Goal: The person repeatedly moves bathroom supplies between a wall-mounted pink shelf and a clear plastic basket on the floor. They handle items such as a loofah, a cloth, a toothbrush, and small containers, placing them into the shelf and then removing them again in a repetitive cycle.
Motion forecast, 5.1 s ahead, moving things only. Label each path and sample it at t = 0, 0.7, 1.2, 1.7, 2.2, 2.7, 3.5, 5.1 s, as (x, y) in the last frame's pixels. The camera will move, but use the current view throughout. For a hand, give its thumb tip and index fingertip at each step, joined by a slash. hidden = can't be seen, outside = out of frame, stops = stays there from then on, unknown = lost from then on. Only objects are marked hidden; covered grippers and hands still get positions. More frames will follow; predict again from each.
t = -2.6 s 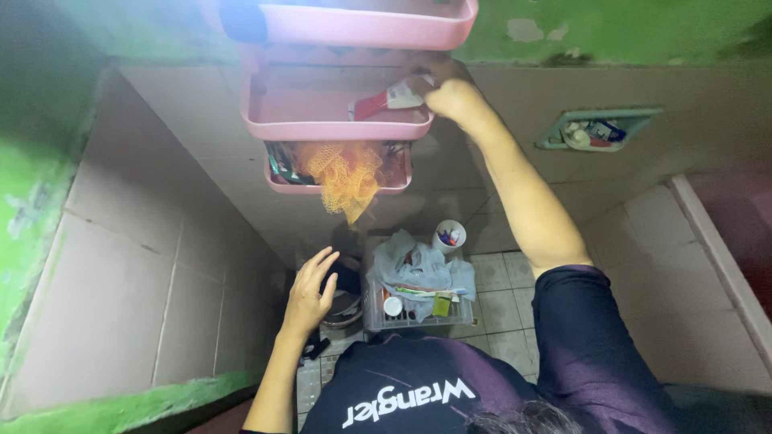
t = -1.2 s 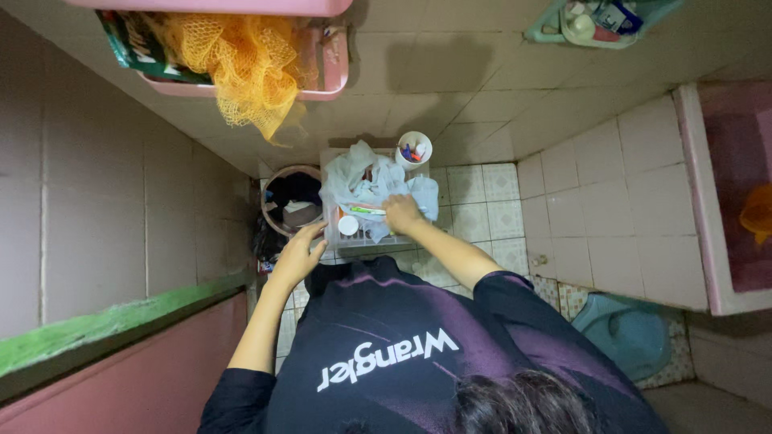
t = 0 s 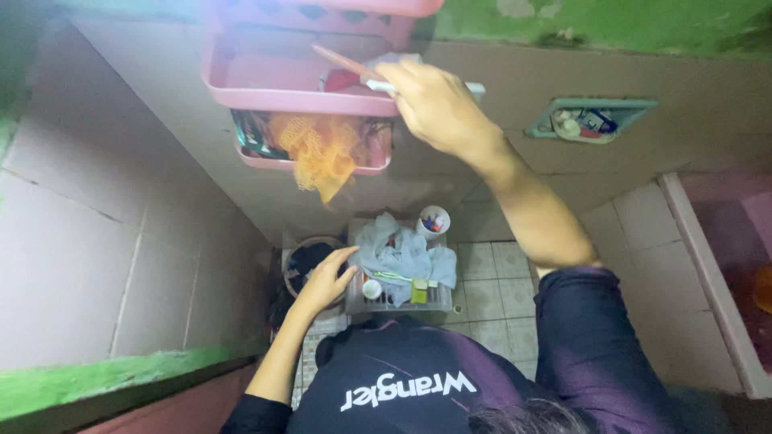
pink and white toothbrush pair: (376, 77) (333, 57) hidden hidden hidden (370, 94) stops
yellow-green soap bar: (419, 293) (419, 293) (419, 293) (419, 293) (424, 289) (423, 291) (409, 263) hidden
left hand: (355, 270)/(355, 249) (342, 255)/(342, 229) (345, 268)/(346, 246) (354, 296)/(354, 279) (362, 312)/(361, 295) (363, 303)/(361, 288) (399, 276)/(400, 260) (355, 260)/(357, 236)
right hand: (398, 96)/(382, 74) (367, 83)/(371, 82) (338, 94)/(334, 74) (432, 281)/(425, 275) (417, 290)/(414, 284) (411, 286)/(412, 279) (414, 264)/(410, 257) unknown

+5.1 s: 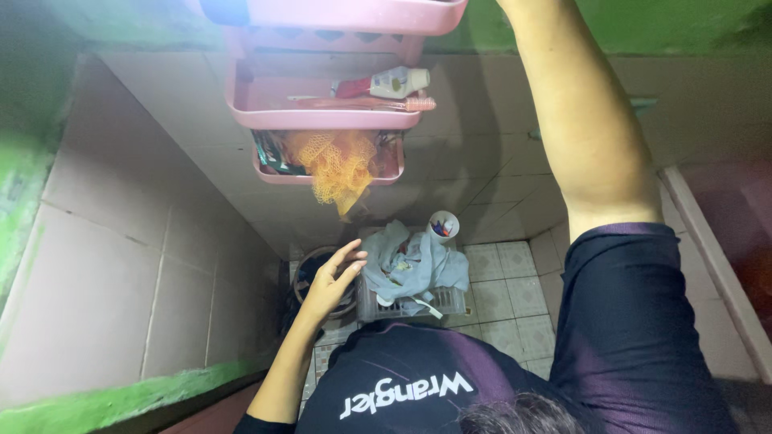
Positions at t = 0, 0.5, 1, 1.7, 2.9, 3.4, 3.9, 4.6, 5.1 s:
green and white toothbrush: (422, 304) (422, 304) (422, 304) (413, 312) (409, 299) (435, 289) (451, 155) (334, 102) (334, 102)
small white-lidded jar: (385, 299) (385, 299) (385, 299) hidden (316, 149) hidden hidden hidden hidden
light blue mesh cloth: (410, 264) (410, 264) (410, 264) (410, 264) (410, 264) (410, 264) (410, 264) (410, 264) (394, 267)
left hand: (358, 266)/(359, 242) (364, 267)/(366, 244) (353, 291)/(354, 279) (379, 309)/(376, 289) (303, 161)/(300, 126) unknown

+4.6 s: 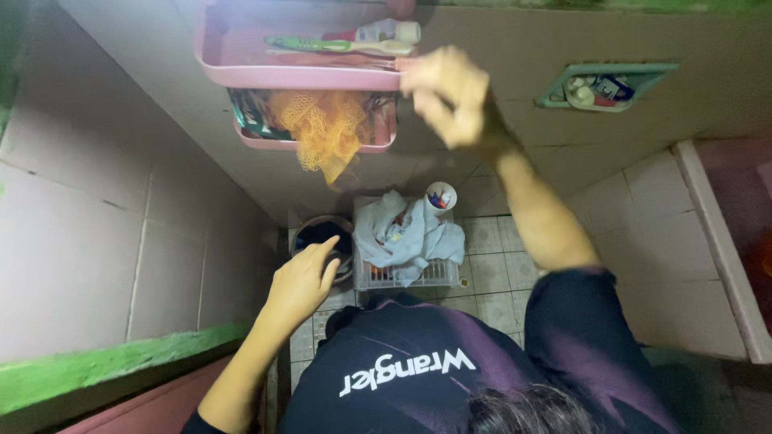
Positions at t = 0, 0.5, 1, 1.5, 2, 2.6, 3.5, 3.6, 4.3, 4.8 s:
light blue mesh cloth: (404, 236) (397, 238) (394, 240) (397, 222) (380, 207) (344, 210) (384, 270) (385, 261) (370, 243) (360, 121)
left hand: (336, 265)/(333, 240) (361, 286)/(357, 266) (374, 240)/(379, 234) (398, 262)/(393, 236) (381, 232)/(372, 236) (360, 231)/(324, 183) (365, 268)/(366, 202) (361, 262)/(345, 201) (393, 264)/(388, 217) (358, 194)/(373, 167)
right hand: (429, 100)/(420, 93) (416, 251)/(408, 240) (402, 241)/(393, 216) (407, 228)/(400, 204) (391, 240)/(388, 216) (397, 221)/(382, 188) (385, 255)/(369, 239) (401, 245)/(379, 233) (387, 250)/(369, 218) (363, 114)/(357, 107)

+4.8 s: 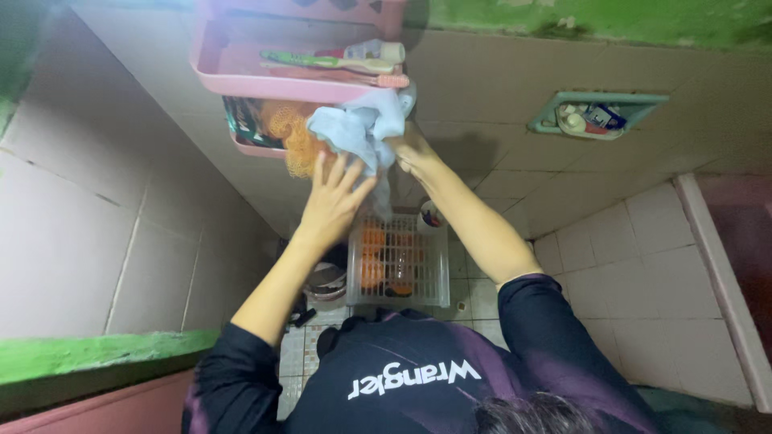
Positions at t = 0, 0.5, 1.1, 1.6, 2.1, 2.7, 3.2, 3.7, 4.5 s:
red and white toothpaste tube: (362, 51) (362, 51) (362, 51) (362, 51) (362, 51) hidden hidden hidden (442, 270)
pink and white toothbrush pair: (339, 76) (339, 76) (339, 76) (339, 76) (339, 76) (329, 69) (328, 49) (318, 112) (403, 268)
green and white toothbrush: (328, 61) (328, 61) (328, 61) (328, 61) (328, 61) (340, 58) (328, 40) (314, 93) (403, 262)
light blue mesh cloth: (363, 130) (357, 131) (378, 172) (354, 107) (355, 107) (338, 116) (331, 120) (335, 151) (383, 137)
left hand: (357, 200)/(373, 174) (339, 163)/(348, 140) (389, 212)/(396, 210) (353, 114)/(357, 126) (358, 156)/(359, 130) (334, 179)/(336, 153) (335, 182)/(329, 147) (333, 196)/(324, 165) (304, 215)/(285, 182)
right hand: (366, 125)/(362, 119) (371, 156)/(370, 147) (382, 140)/(378, 124) (373, 163)/(367, 144) (389, 158)/(379, 142) (363, 81)/(384, 74) (362, 61)/(364, 56) (358, 118)/(332, 83) (403, 272)/(405, 258)

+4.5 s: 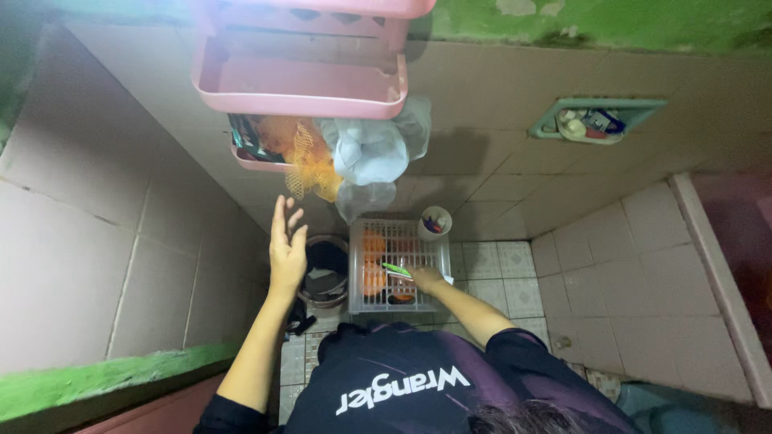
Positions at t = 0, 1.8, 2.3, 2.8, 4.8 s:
pink and white toothbrush pair: (402, 277) (411, 290) stops
green and white toothbrush: (402, 271) (412, 290) stops
yellow-green soap bar: hidden hidden outside (418, 205) (409, 264)
left hand: (301, 230)/(280, 198) (330, 248)/(331, 222) (336, 248)/(337, 222) (337, 267)/(338, 246) (328, 264)/(327, 245)

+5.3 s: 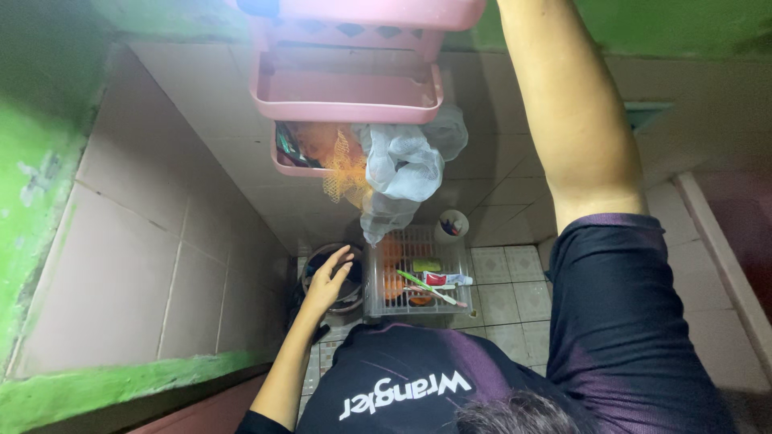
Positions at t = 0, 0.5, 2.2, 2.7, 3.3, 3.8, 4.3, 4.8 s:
small white-lidded jar: hidden (442, 131) (405, 255) (405, 255) (405, 255) hidden hidden hidden
light blue mesh cloth: (403, 165) (403, 165) (403, 165) (403, 165) (387, 170) (403, 195) (385, 227) (403, 252)
left hand: (349, 266)/(348, 247) (350, 275)/(349, 257) (346, 268)/(345, 249) (334, 254)/(333, 232) (342, 194)/(361, 187) (375, 231)/(379, 215) (373, 230)/(369, 208) (359, 247)/(363, 238)

